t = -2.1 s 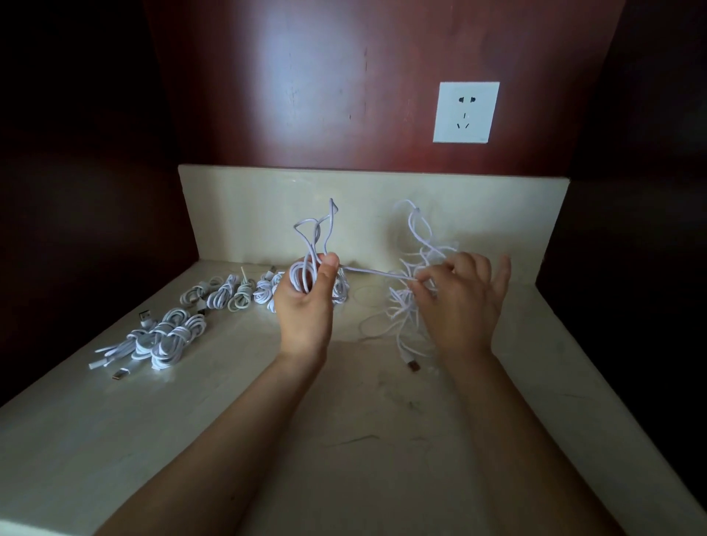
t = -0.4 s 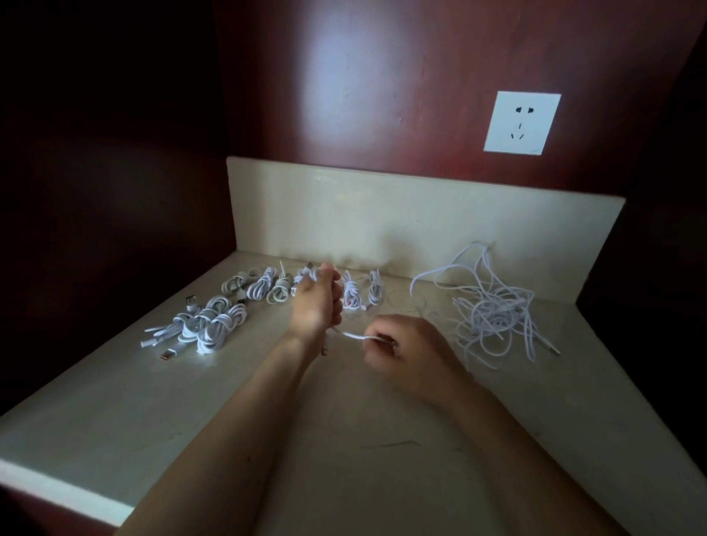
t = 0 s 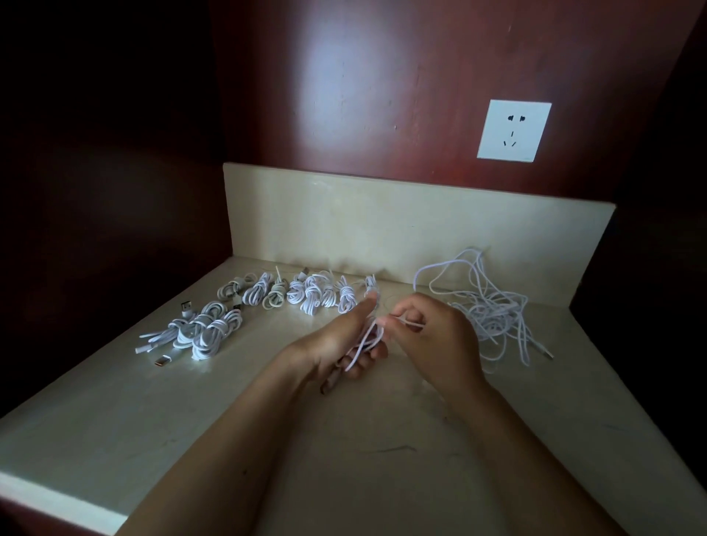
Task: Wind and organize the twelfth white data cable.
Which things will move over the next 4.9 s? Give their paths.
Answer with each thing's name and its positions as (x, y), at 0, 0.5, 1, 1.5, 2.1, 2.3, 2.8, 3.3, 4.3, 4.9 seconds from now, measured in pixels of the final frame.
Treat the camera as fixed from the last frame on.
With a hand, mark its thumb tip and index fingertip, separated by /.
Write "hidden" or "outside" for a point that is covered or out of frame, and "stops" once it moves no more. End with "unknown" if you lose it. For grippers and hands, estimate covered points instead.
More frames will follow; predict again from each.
white data cable: (366, 343) (372, 300) (344, 326) (348, 323) (372, 333) (369, 330) (352, 307) (331, 307) (369, 337) (356, 302)
left hand: (373, 288)/(380, 344) (361, 280)/(379, 309) (323, 266)/(336, 290) (350, 300)/(356, 312) (384, 313)/(389, 343) (410, 308)/(388, 342) (357, 272)/(381, 283) (311, 262)/(331, 273) (390, 289)/(385, 346) (354, 275)/(377, 300)
right hand: (383, 319)/(395, 321) (398, 317)/(398, 313) (369, 361)/(376, 363) (370, 318)/(368, 325) (414, 293)/(397, 307) (415, 294)/(400, 308) (404, 301)/(398, 313) (368, 343)/(353, 336) (391, 310)/(400, 319) (393, 317)/(396, 329)

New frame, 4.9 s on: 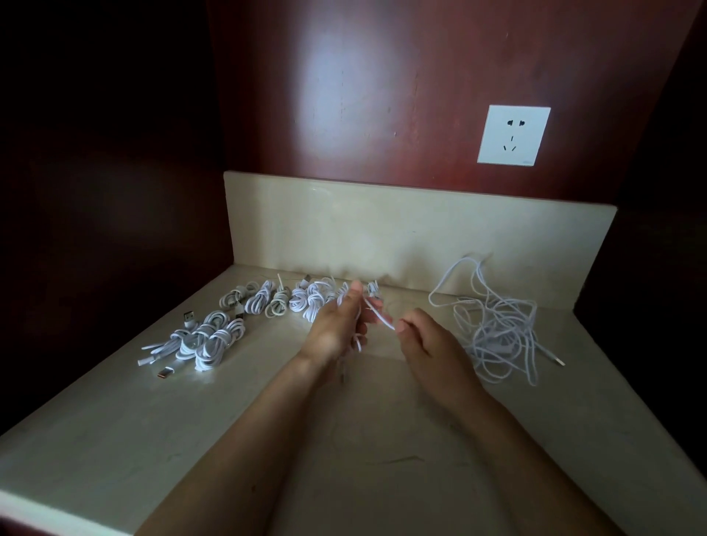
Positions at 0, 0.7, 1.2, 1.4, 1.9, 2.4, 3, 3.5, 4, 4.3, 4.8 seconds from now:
white data cable: (360, 309) (331, 297) (378, 331) (379, 304) (338, 283) (379, 313) (365, 314) (372, 324) (373, 324) (367, 319) (334, 314)
tangle of white cables: (497, 332) (497, 332) (497, 332) (497, 332) (450, 325) (426, 335) (416, 339) (414, 339) (488, 325) stops
left hand: (357, 282)/(381, 307) (347, 277)/(342, 313) (411, 313)/(397, 342) (404, 293)/(413, 312) (356, 261)/(375, 277) (410, 321)/(406, 310) (380, 320)/(375, 334) (399, 334)/(386, 342) (387, 336)/(373, 334) (393, 330)/(380, 324) (353, 267)/(355, 295)
right hand: (398, 324)/(400, 336) (403, 336)/(408, 347) (411, 316)/(397, 321) (414, 311)/(410, 311) (423, 334)/(443, 319) (407, 327)/(411, 325) (439, 316)/(436, 326) (411, 338)/(415, 337) (437, 294)/(433, 306) (436, 304)/(432, 306) (337, 377)/(348, 306)

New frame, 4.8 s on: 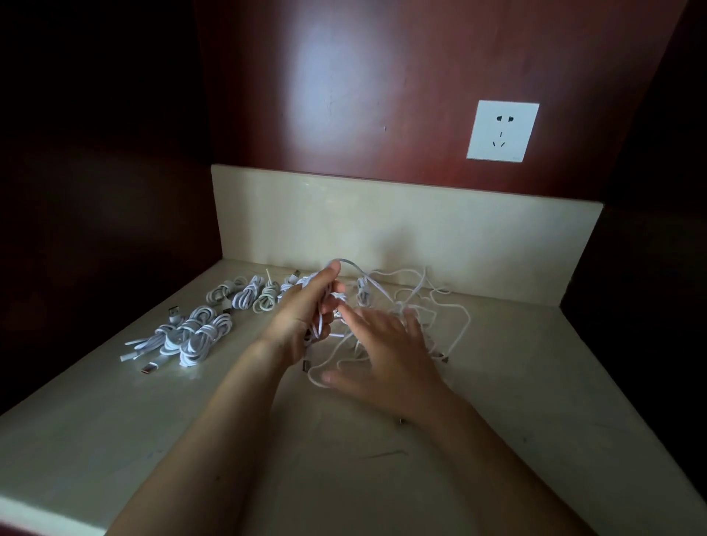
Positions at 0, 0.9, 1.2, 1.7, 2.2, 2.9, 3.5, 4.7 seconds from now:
white data cable: (320, 309) (364, 334) (373, 325) (380, 337) (384, 332) (388, 310) (379, 323) (383, 330)
left hand: (340, 262)/(342, 290) (388, 355)/(392, 344) (385, 349)/(392, 337) (387, 369)/(389, 353) (390, 351)/(398, 347) (416, 307)/(386, 310) (369, 286)/(361, 316) (383, 286)/(372, 321)
right hand: (323, 372)/(335, 301) (395, 323)/(383, 307) (388, 308)/(367, 300) (372, 325)/(358, 314) (376, 311)/(372, 315) (400, 285)/(408, 298) (390, 310)/(380, 309) (385, 297)/(384, 309)

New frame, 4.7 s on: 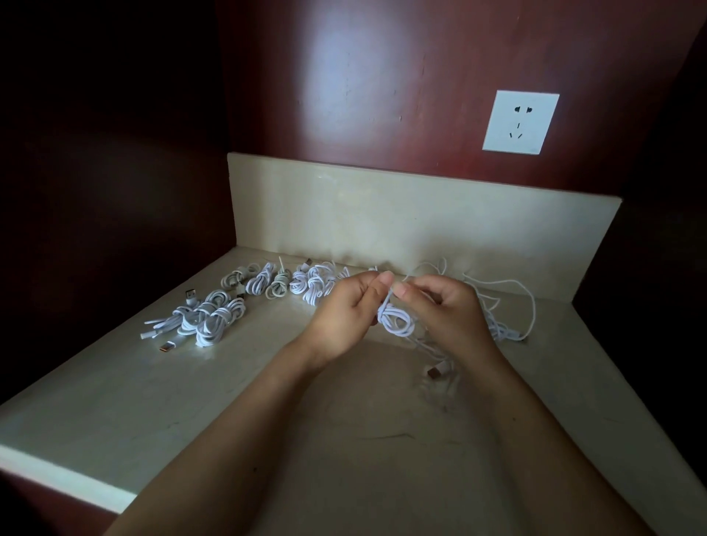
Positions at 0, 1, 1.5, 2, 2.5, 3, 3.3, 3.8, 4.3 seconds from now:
white data cable: (393, 317) (405, 300) (404, 296) (379, 287) (392, 311) (376, 278) (383, 277) (397, 290) (391, 302)
left hand: (394, 274)/(382, 309) (396, 277)/(390, 300) (395, 267)/(386, 295) (361, 255)/(358, 281) (387, 274)/(374, 300) (348, 252)/(350, 278) (358, 254)/(381, 256) (405, 286)/(410, 284) (393, 290)/(398, 298)
right hand: (396, 285)/(394, 297) (408, 277)/(407, 288) (417, 268)/(408, 287) (367, 307)/(351, 326) (403, 278)/(394, 298) (379, 290)/(376, 292) (387, 279)/(387, 301) (407, 287)/(398, 301) (401, 304)/(408, 297)

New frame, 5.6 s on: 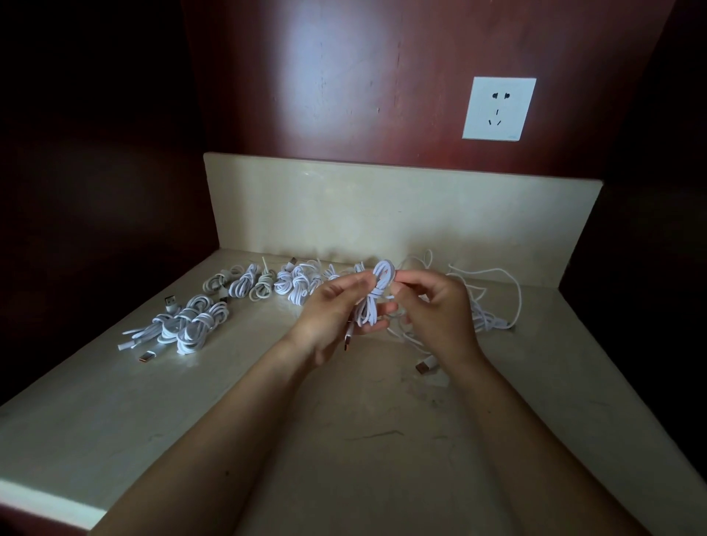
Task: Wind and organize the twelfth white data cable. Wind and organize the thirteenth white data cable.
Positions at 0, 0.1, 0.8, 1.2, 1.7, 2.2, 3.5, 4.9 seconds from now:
white data cable: (374, 293) (375, 294) (377, 289) (388, 285) (392, 290) (392, 291) (236, 319) (221, 329)
white data cable: hidden hidden hidden hidden hidden hidden (398, 341) (431, 335)
left hand: (376, 278)/(389, 276) (378, 279)/(392, 278) (375, 278)/(388, 280) (386, 286)/(396, 275) (385, 288)/(398, 279) (381, 288)/(393, 285) (234, 327)/(232, 325) (421, 322)/(422, 327)
right hand: (398, 286)/(384, 278) (399, 286)/(387, 277) (388, 280)/(397, 266) (404, 283)/(412, 269) (395, 292)/(395, 269) (401, 277)/(405, 280) (255, 320)/(245, 309) (450, 346)/(439, 330)

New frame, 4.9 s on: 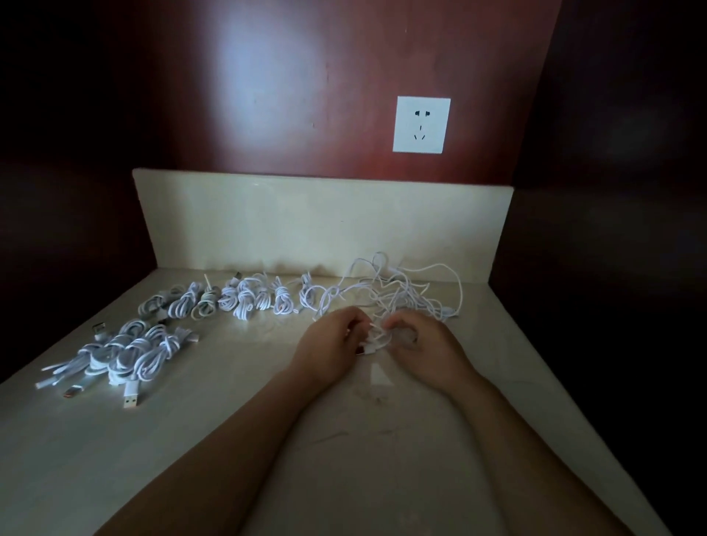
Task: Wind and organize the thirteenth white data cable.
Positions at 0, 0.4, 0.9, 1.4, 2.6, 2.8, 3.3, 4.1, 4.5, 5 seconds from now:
white data cable: (376, 336) (367, 337) (351, 310) (297, 271) (325, 295) (297, 296) (257, 312) (303, 325) (327, 325) (293, 285)
left hand: (365, 325)/(367, 329) (352, 315)/(359, 315) (337, 283)/(347, 314) (276, 266)/(288, 267) (318, 292)/(328, 303) (281, 276)/(293, 277) (227, 281)/(228, 283) (301, 298)/(320, 306) (334, 291)/(329, 325) (273, 268)/(304, 277)
right hand: (393, 345)/(383, 331) (376, 342)/(370, 337) (369, 304)/(358, 301) (327, 308)/(331, 323) (342, 299)/(339, 299) (328, 314)/(326, 321) (330, 321)/(327, 328) (327, 303)/(344, 313) (343, 300)/(340, 304) (329, 311)/(317, 300)

